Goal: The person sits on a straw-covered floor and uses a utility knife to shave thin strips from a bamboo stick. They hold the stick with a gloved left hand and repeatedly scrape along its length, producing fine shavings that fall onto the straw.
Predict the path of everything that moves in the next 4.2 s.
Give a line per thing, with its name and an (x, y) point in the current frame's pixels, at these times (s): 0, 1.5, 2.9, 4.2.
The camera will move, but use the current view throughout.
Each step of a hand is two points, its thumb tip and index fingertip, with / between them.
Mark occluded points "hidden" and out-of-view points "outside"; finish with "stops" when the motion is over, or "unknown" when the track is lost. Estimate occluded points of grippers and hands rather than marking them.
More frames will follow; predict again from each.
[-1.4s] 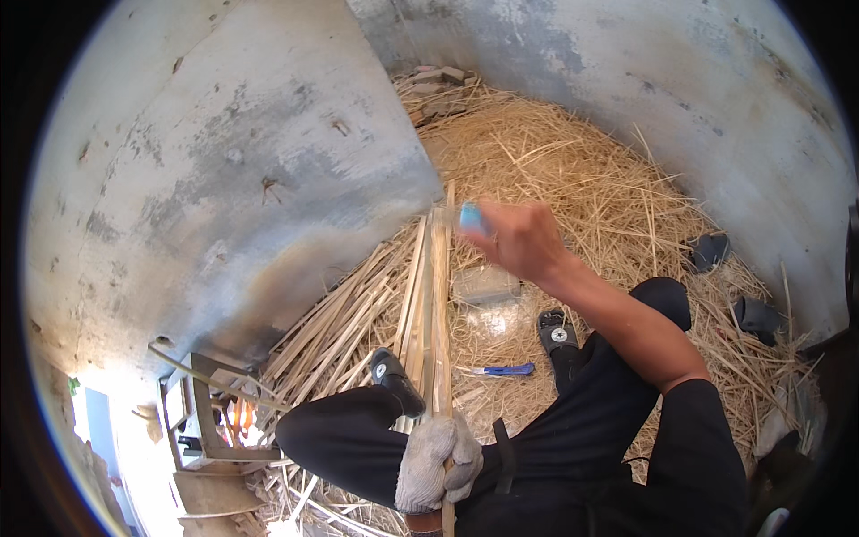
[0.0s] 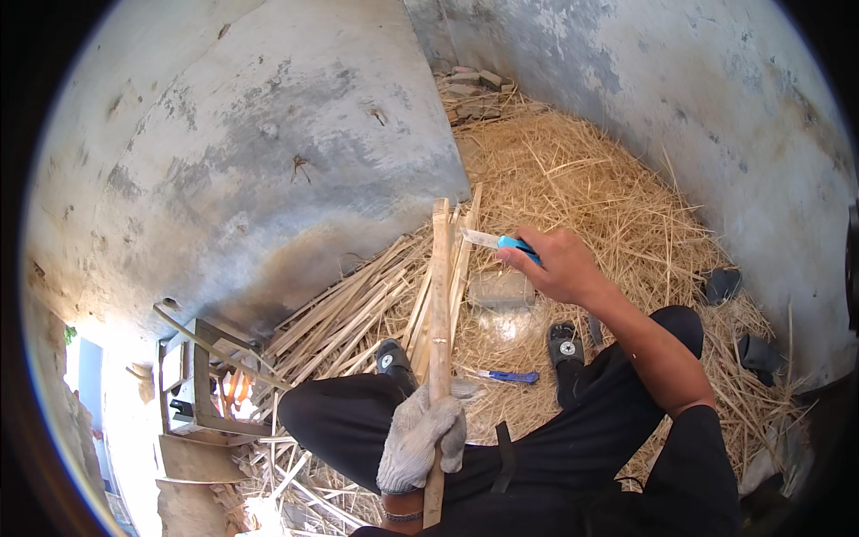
flat bamboo stick: (440, 352) (481, 317) (458, 323) (458, 329)
knife with light blue handle: (502, 243) (503, 271) (539, 154) (508, 210)
left hand: (449, 398)/(465, 392) (484, 355)/(487, 372) (462, 352)/(476, 372) (460, 357)/(478, 378)
right hand: (507, 247)/(521, 253) (507, 284)/(506, 265) (534, 178)/(541, 181) (506, 217)/(516, 213)

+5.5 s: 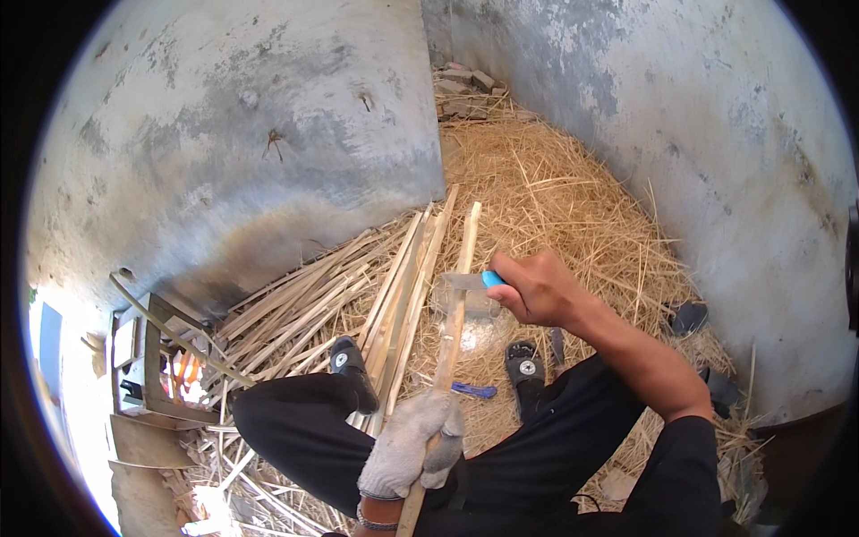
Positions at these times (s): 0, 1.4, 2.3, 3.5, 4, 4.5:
flat bamboo stick: (448, 354) (446, 365) (433, 367) (450, 372) (447, 376) (429, 376)
knife with light blue handle: (485, 281) (481, 289) (461, 318) (478, 313) (482, 291) (460, 287)
left hand: (443, 398)/(454, 428) (420, 410)/(436, 454) (411, 408)/(427, 449) (469, 420)/(464, 437) (458, 425)/(460, 439) (445, 425)/(449, 439)
right hand: (485, 294)/(508, 283) (484, 307)/(512, 296) (467, 332)/(492, 313) (476, 323)/(503, 310) (475, 309)/(505, 298) (474, 268)/(499, 267)

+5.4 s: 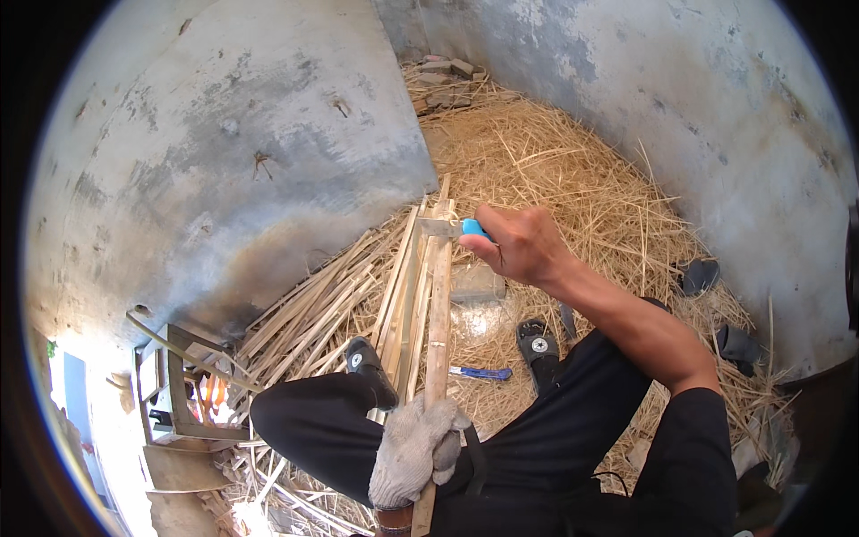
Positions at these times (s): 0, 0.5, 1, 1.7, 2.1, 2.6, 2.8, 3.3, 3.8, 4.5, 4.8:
flat bamboo stick: (438, 357) (415, 351) (427, 356) (426, 355) (427, 363) (428, 363) (429, 365) (422, 360) (418, 355) (415, 360) (423, 361)
knife with light blue handle: (464, 228) (511, 187) (453, 288) (453, 304) (506, 209) (459, 253) (500, 191) (449, 301) (448, 292) (448, 258) (446, 268)
left hand: (451, 401)/(457, 421) (426, 398)/(439, 424) (430, 403)/(443, 431) (431, 402)/(448, 424) (436, 408)/(445, 430) (438, 398)/(452, 416) (438, 403)/(453, 421) (434, 401)/(444, 420) (413, 404)/(434, 428) (410, 409)/(427, 441) (411, 412)/(428, 443)
right hand: (460, 245)/(496, 240) (507, 199)/(522, 215) (450, 306)/(483, 288) (453, 319)/(483, 297) (498, 220)/(514, 229) (454, 270)/(482, 270) (487, 201)/(509, 213) (449, 312)/(472, 301) (450, 310)/(470, 294) (447, 283)/(478, 268) (447, 283)/(475, 274)

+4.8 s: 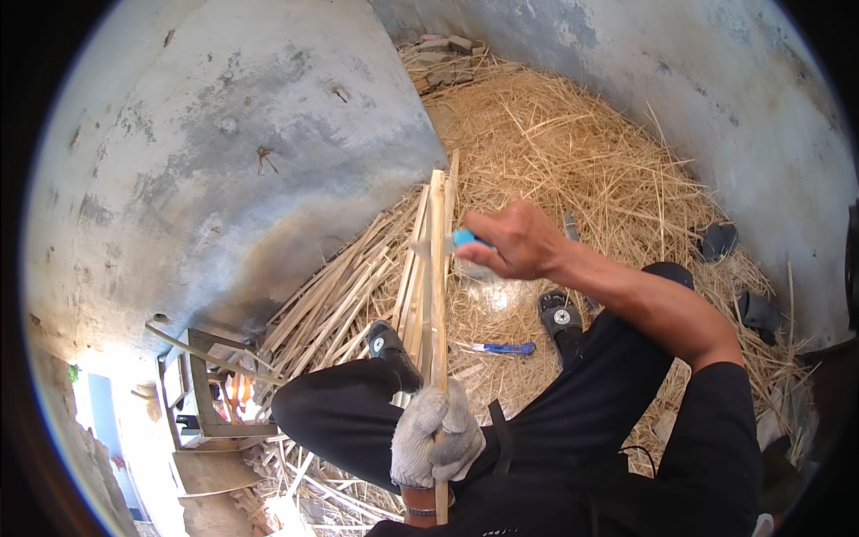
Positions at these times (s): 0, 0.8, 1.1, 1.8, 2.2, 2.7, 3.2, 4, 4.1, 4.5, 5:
flat bamboo stick: (439, 338) (449, 338) (436, 340) (431, 339) (452, 347) (439, 345) (454, 344) (453, 335) (462, 337) (464, 339) (457, 350)
knife with light blue handle: (456, 240) (464, 198) (541, 107) (571, 101) (477, 216) (513, 156) (485, 296) (524, 187) (506, 242) (482, 226) (549, 121)
left hand: (429, 393)/(448, 424) (447, 396)/(459, 428) (424, 388)/(447, 422) (423, 372)/(439, 409) (441, 388)/(462, 423) (438, 388)/(459, 416) (475, 386)/(481, 410) (472, 380)/(484, 392) (483, 383)/(495, 393) (485, 385)/(490, 401) (470, 397)/(485, 419)
right hand: (458, 255)/(488, 244) (468, 187)/(500, 193) (538, 117)/(552, 146) (569, 108)/(579, 142) (476, 231)/(504, 224) (512, 166)/(532, 187) (480, 316)/(497, 292) (516, 202)/(534, 216) (500, 257)/(524, 248) (478, 245)/(515, 235) (542, 131)/(555, 158)

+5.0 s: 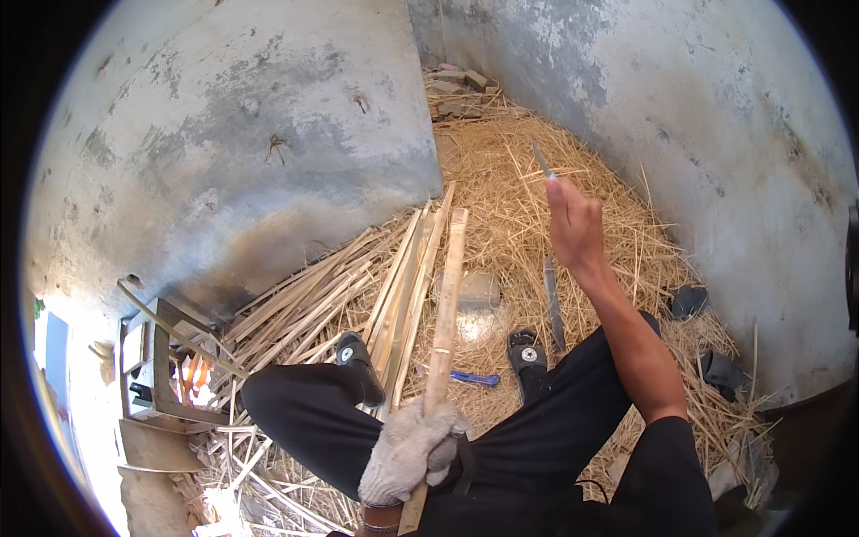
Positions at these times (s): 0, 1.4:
flat bamboo stick: (440, 362) (424, 356)
left hand: (447, 407)/(458, 430) (431, 400)/(442, 418)

